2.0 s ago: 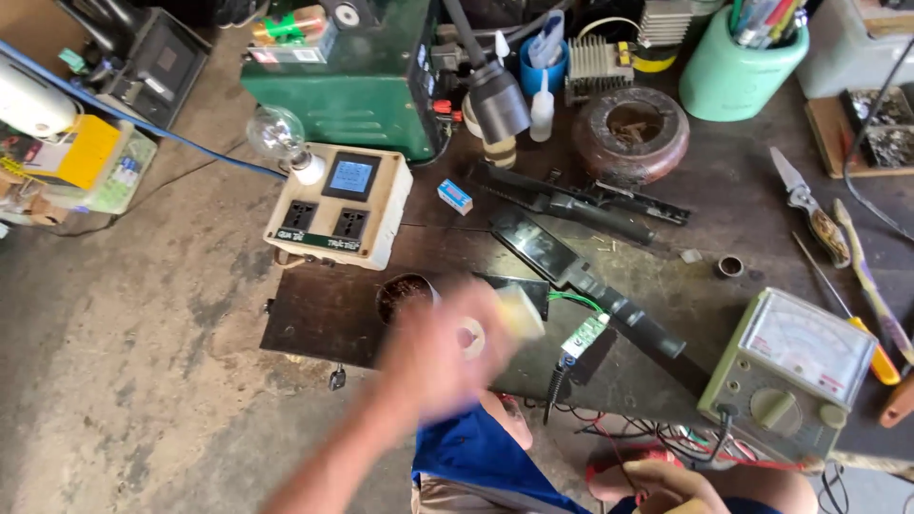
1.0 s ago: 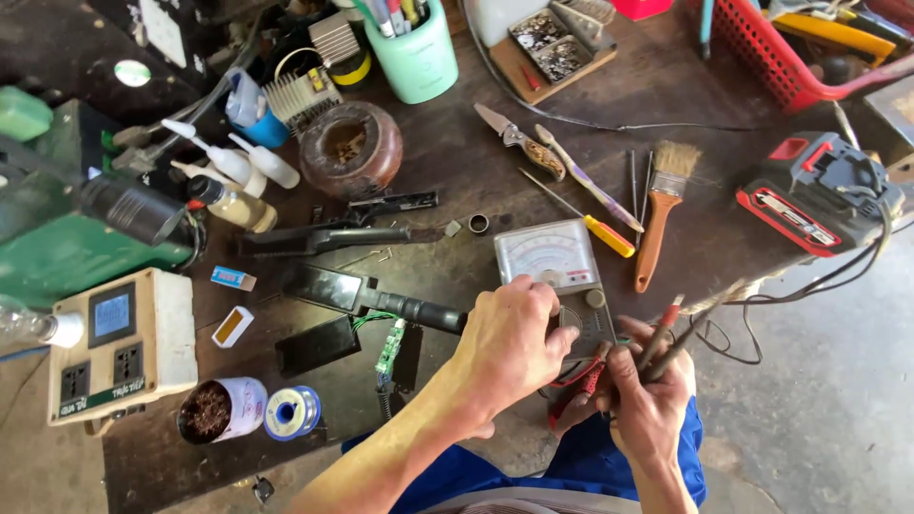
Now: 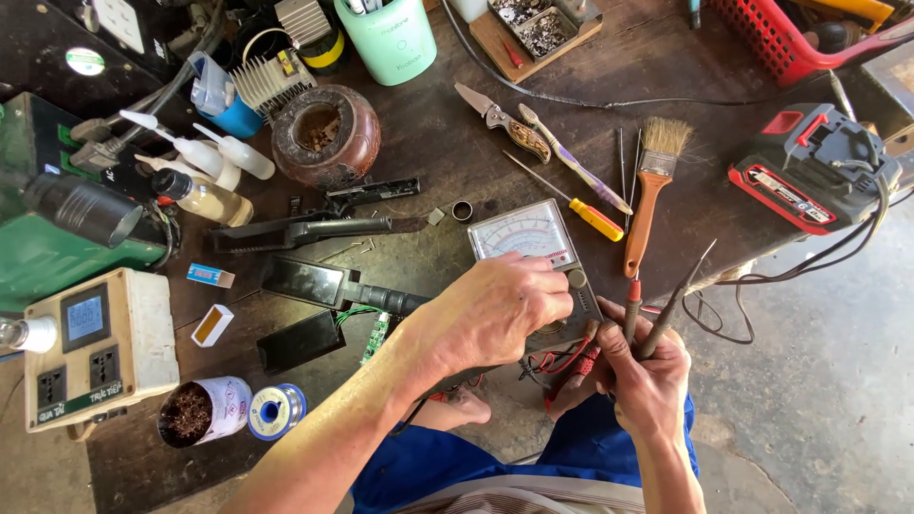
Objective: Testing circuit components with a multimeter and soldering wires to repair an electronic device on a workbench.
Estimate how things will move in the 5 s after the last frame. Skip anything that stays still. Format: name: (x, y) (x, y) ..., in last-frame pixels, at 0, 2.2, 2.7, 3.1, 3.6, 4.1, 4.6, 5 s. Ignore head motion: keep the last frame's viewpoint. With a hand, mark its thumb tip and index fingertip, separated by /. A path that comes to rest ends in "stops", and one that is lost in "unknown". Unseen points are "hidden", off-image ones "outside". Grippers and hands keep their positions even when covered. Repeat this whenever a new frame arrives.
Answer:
red multimeter probe: (630, 321) (416, 480) (417, 488) (425, 490) (420, 480) (342, 429) (328, 405) (345, 408)
black multimeter probe: (670, 310) (565, 452) (621, 475) (576, 458) (530, 440) (472, 417) (461, 408) (461, 405)
left hand: (522, 308)/(533, 325) (421, 497)/(437, 440) (443, 476)/(452, 443) (452, 477)/(460, 443) (440, 467)/(449, 436) (362, 402)/(362, 377) (351, 381)/(358, 357) (365, 378)/(362, 355)
right hand: (604, 327)/(597, 304) (569, 485)/(581, 425) outside/(542, 484) unknown

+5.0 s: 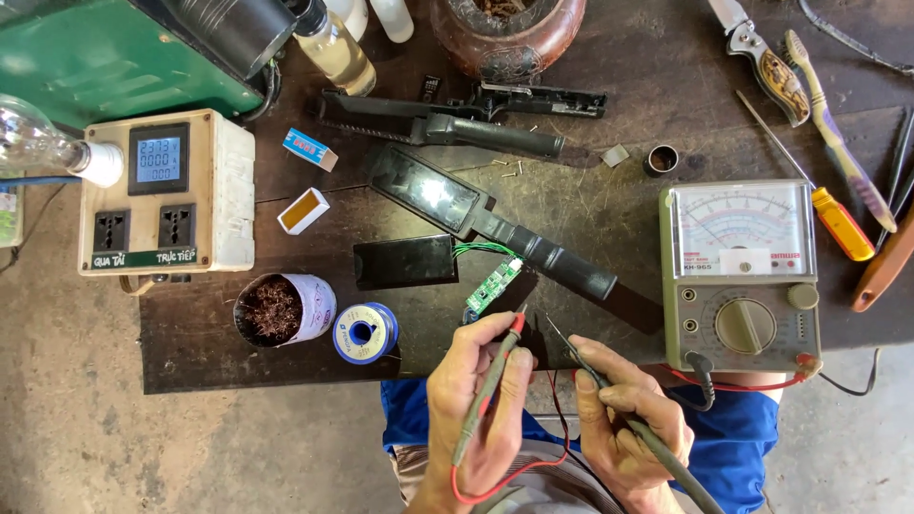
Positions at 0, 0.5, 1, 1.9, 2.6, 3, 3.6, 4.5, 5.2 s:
red multimeter probe: (488, 383) (490, 376) (489, 376) (469, 299) (473, 289) (471, 289) (472, 288) (473, 291) (519, 430)
black multimeter probe: (636, 423) (632, 420) (632, 415) (592, 429) (596, 430) (594, 428) (594, 425) (594, 430) (679, 386)
left hand: (522, 354)/(517, 321) (525, 354)/(520, 329) (526, 354)/(522, 331) (512, 299)/(518, 304) (516, 293)/(525, 304) (516, 293)/(525, 304) (516, 293)/(525, 305) (518, 294)/(527, 305) (546, 401)/(540, 368)
right hand: (583, 381)/(617, 397) (581, 377)/(613, 394) (585, 377)/(620, 392) (563, 388)/(568, 385) (559, 388)/(567, 382) (561, 388)/(566, 382) (557, 389)/(565, 382) (558, 389)/(566, 383) (633, 350)/(672, 343)

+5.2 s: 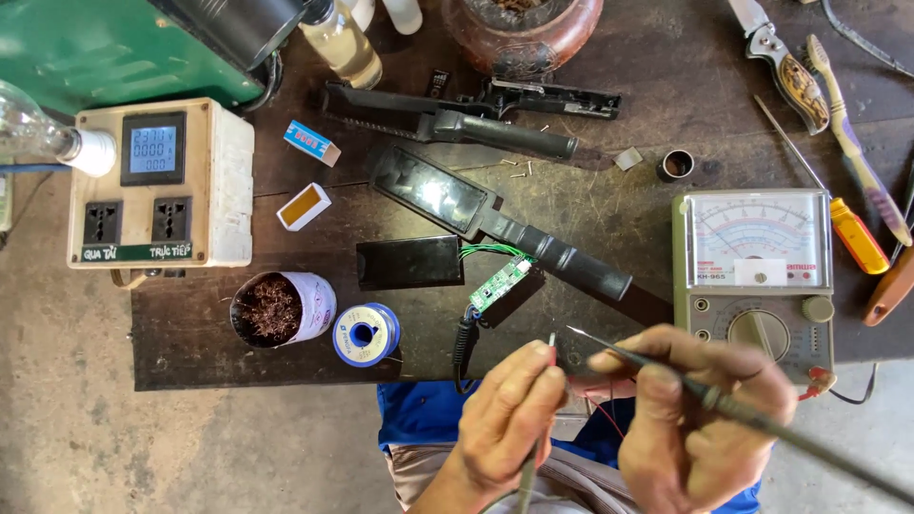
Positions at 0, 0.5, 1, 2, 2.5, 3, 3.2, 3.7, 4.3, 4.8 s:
red multimeter probe: (534, 435) (533, 433) (526, 438) (521, 455) (520, 456) (551, 466) (527, 459) (467, 429) (334, 424) (537, 469)
black multimeter probe: (707, 395) (603, 178) (633, 174) (642, 286) (683, 138) (624, 148) (599, 153) (596, 176) (479, 270) (633, 193)
black hair straightener arm with glossy plate: (497, 223) (497, 223) (497, 223) (497, 223) (497, 223) (497, 223) (497, 223) (490, 232) (421, 273) (429, 273)
small green circuit board: (500, 284) (500, 284) (500, 284) (500, 284) (500, 284) (500, 284) (500, 284) (485, 293) (384, 319) (395, 326)
black rectangular heating plate: (410, 263) (410, 263) (410, 263) (410, 263) (410, 263) (410, 263) (410, 263) (410, 263) (339, 258) (343, 254)
blue solder spool: (364, 334) (364, 334) (364, 334) (364, 334) (364, 334) (364, 334) (364, 334) (364, 334) (303, 323) (309, 320)
tin can of copper wool: (281, 308) (281, 308) (281, 308) (281, 308) (281, 308) (281, 308) (281, 308) (281, 308) (238, 290) (244, 286)
left hand: (562, 406)/(556, 371) (552, 380)/(555, 375) (546, 398)/(549, 382) (538, 413)/(535, 389) (539, 414)/(544, 400) (572, 423)/(572, 397) (544, 430)/(547, 395) (499, 388)/(485, 363) (360, 392)/(352, 355) (548, 449)/(540, 421)
right hand: (658, 356)/(701, 351) (556, 247)/(566, 205) (554, 264)/(570, 235) (646, 263)/(655, 245) (639, 177)/(653, 159) (779, 144)/(763, 170) (549, 227)/(562, 213) (549, 245)/(548, 246) (433, 334)/(442, 339) (565, 241)/(573, 238)

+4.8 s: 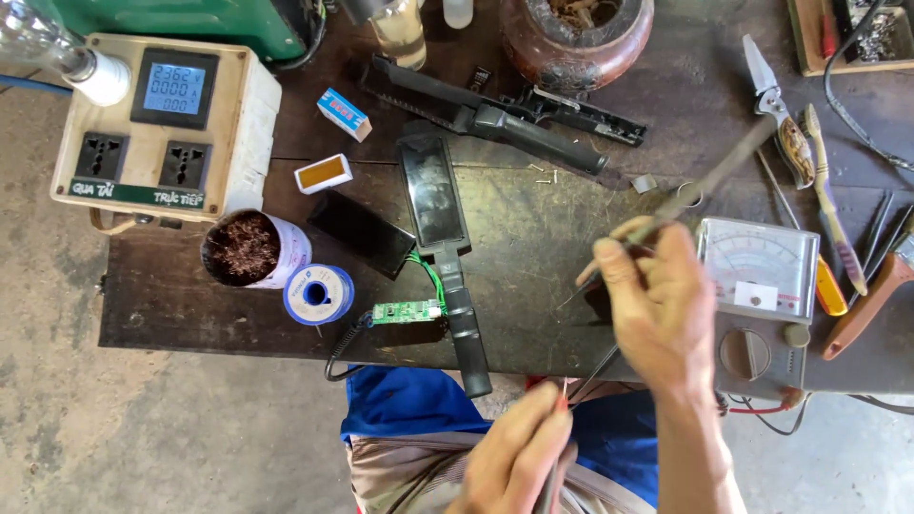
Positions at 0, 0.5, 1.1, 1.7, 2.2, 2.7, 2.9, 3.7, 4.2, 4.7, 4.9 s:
red multimeter probe: (554, 457) (562, 423) (569, 407) stops
black multimeter probe: (674, 210) (636, 178) (619, 179) (614, 178) (607, 179) (600, 179) (598, 179) (592, 179) (589, 181) (592, 187) (612, 182)
left hand: (563, 440)/(562, 411) (579, 374)/(578, 371) (574, 350)/(580, 354) (573, 355)/(578, 352) (571, 363)/(577, 354) (571, 380)/(576, 355) (571, 371)/(575, 355) (573, 383)/(576, 354) (573, 376)/(574, 355) (573, 388)/(577, 358) (573, 379)/(577, 356)
right hand: (602, 245)/(609, 244) (596, 227)/(595, 211) (584, 227)/(589, 215) (579, 228)/(586, 218) (573, 232)/(582, 223) (568, 236)/(579, 229) (568, 236)/(579, 230) (565, 236)/(577, 227) (562, 238)/(576, 227) (563, 243)/(580, 235) (574, 235)/(584, 229)

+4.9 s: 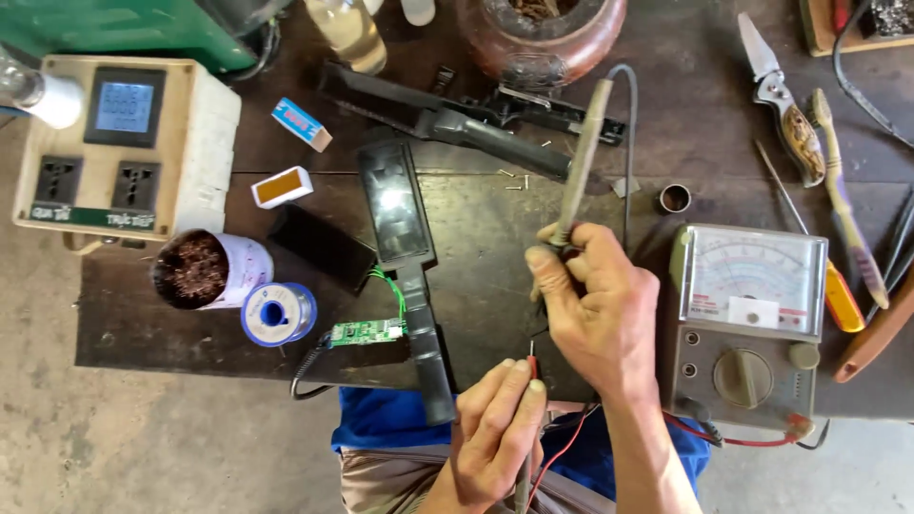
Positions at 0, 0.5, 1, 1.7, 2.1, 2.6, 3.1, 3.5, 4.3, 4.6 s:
red multimeter probe: (526, 443) (501, 452) (502, 457) (532, 431) (553, 435) stops
black multimeter probe: (574, 193) (618, 255) (756, 498) (621, 478) (616, 473) (615, 469) (613, 467) (614, 467) (612, 464) (621, 463)
left hand: (534, 411)/(539, 385) (520, 411)/(521, 397) (514, 457)/(529, 410) (570, 398)/(578, 376) (574, 407)/(588, 386) (583, 404)/(594, 382) (581, 411)/(593, 385) (581, 410)/(593, 384) (582, 406)/(595, 385) (578, 403)/(587, 381)
right hand: (533, 252)/(546, 244) (583, 252)/(599, 243) outside/(718, 458) (598, 432)/(605, 432) (598, 429)/(602, 422) (591, 428)/(600, 415) (594, 427)/(599, 415) (593, 428)/(600, 416) (593, 430)/(597, 414) (600, 424)/(615, 420)

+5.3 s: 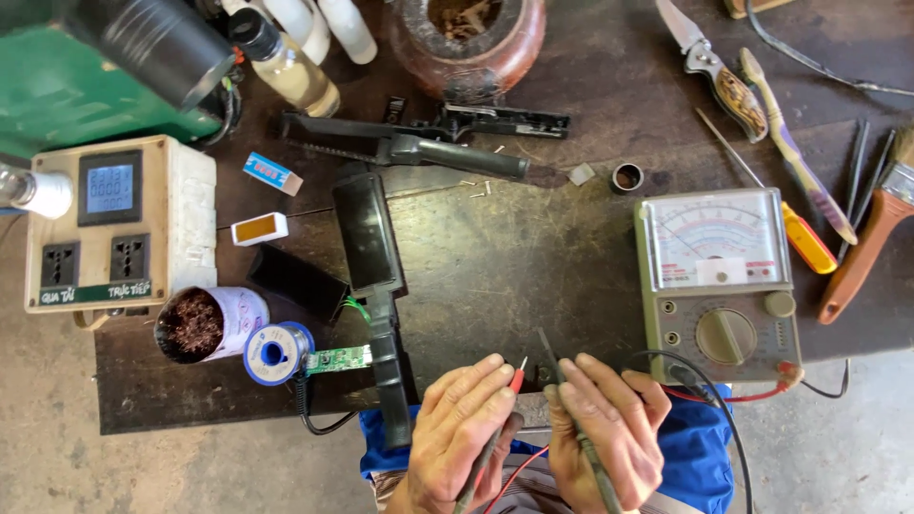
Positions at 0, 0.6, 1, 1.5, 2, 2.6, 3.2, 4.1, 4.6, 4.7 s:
red multimeter probe: (488, 440) (416, 474) (411, 477) (426, 458) (438, 448) (471, 438) (466, 424) (426, 400) stops
black multimeter probe: (581, 435) (581, 431) (503, 432) (596, 439) (590, 403) (595, 399) (588, 393) (551, 395) (529, 401) (528, 401)
black hair straightener arm with glossy plate: (380, 303) (375, 307) (370, 315) (375, 313) (374, 309) (382, 303) (380, 300) (358, 294) stops
left hand: (514, 420)/(513, 394) (445, 457)/(439, 416) (425, 477)/(439, 418) (444, 437)/(447, 399) (457, 426)/(447, 383) (497, 419)/(483, 375) (488, 402)/(478, 365) (446, 371)/(444, 341) (450, 365)/(446, 336) (451, 365)/(446, 335)
right hand: (550, 390)/(563, 395) (566, 405)/(560, 408) (485, 395)/(483, 388) (579, 443)/(584, 418) (533, 372)/(553, 374) (549, 373)/(577, 375) (546, 366)/(579, 373) (512, 369)/(544, 378) (497, 373)/(523, 381) (494, 373)/(520, 379)

